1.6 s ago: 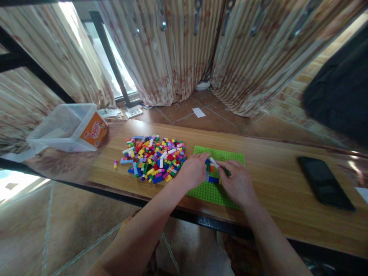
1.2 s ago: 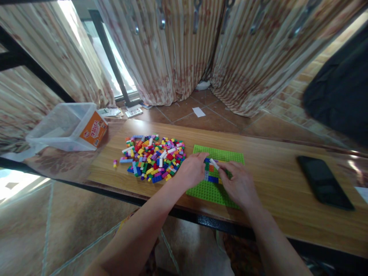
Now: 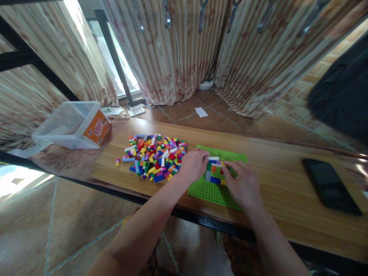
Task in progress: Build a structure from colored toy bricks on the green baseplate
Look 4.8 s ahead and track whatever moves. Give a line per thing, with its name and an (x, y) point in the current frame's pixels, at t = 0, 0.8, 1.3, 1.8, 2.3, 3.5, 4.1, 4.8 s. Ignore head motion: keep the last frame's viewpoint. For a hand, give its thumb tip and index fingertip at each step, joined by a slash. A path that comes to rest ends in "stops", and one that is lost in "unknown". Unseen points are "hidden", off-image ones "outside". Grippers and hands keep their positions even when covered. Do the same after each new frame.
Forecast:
long light blue brick: (128, 159) (128, 159) (128, 159) (128, 159) (128, 159) hidden (189, 155) (219, 165)
small orange brick: hidden hidden hidden hidden hidden hidden (192, 154) (221, 161)
left hand: (207, 158)/(209, 160) (210, 159)/(213, 161) (207, 155)/(213, 156) (207, 156)/(213, 159) (207, 158)/(212, 160) (131, 163)/(135, 160) (191, 153)/(189, 153) (222, 161)/(219, 161)
right hand: (224, 167)/(221, 165) (222, 160)/(218, 161) (221, 160)/(217, 162) (221, 160)/(217, 162) (220, 162)/(218, 160) (215, 166)/(214, 163) (223, 161)/(218, 158) (223, 164)/(216, 164)

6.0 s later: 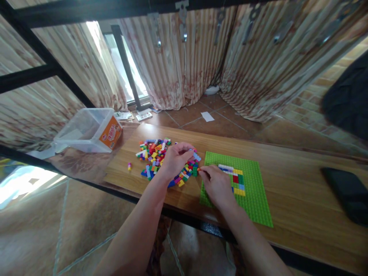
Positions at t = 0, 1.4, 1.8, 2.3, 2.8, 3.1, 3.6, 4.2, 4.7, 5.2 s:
long light blue brick: (196, 156) (229, 170) (230, 171) (233, 171) (233, 171) (234, 171) (234, 171) (231, 170) stops
left hand: (196, 153)/(196, 151) (219, 172)/(225, 167) (221, 175)/(229, 168) (223, 176)/(231, 168) (224, 176)/(231, 168) (221, 177)/(231, 168) (223, 179)/(231, 169) (220, 174)/(224, 158) (218, 172)/(221, 159) (182, 155)/(185, 155)
right hand: (200, 170)/(197, 172) (244, 174)/(239, 174) (242, 173)/(237, 173) (244, 171)/(238, 171) (245, 171)/(240, 172) (245, 170)/(240, 173) (243, 170)/(239, 173) (248, 168)/(243, 168) (235, 171)/(230, 168) (237, 172)/(234, 168)

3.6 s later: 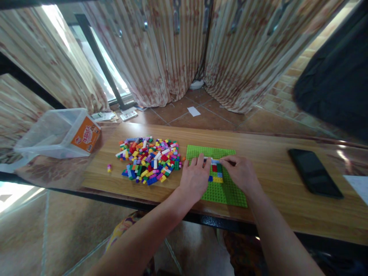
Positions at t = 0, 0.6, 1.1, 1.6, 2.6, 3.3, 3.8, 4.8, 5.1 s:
small gray brick: hidden hidden hidden hidden hidden (142, 142) (156, 146) (196, 158) (187, 155)
left hand: (203, 170)/(210, 160) (200, 166)/(203, 151) (198, 164)/(201, 152) (162, 151)/(166, 151) (132, 145)/(137, 140) (143, 142)/(140, 139) (165, 148)/(169, 143) (195, 163)/(199, 159) (186, 159)/(189, 153)
right hand: (221, 160)/(218, 163) (225, 157)/(221, 158) (214, 162)/(211, 159) (216, 162)/(214, 159) (210, 162)/(209, 160) (211, 161)/(210, 160) (220, 153)/(217, 152) (197, 160)/(196, 156) (190, 159)/(190, 157)

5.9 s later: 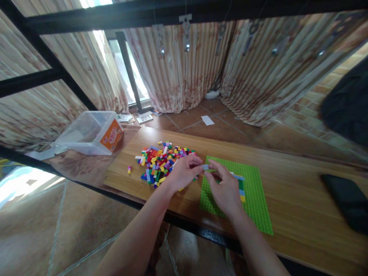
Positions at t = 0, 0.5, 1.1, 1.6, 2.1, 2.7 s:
small gray brick: (205, 167) (239, 169) (232, 177) (231, 178) (231, 180) (231, 182)
left hand: (203, 169)/(204, 166) (215, 173)/(216, 172) (228, 188)/(236, 187) (228, 188)/(234, 189) (229, 190)/(232, 183) (227, 193)/(229, 177)
right hand: (207, 172)/(206, 163) (243, 174)/(240, 171) (231, 183)/(234, 186) (235, 180)/(232, 182) (235, 178)/(233, 182) (234, 178)/(232, 185)

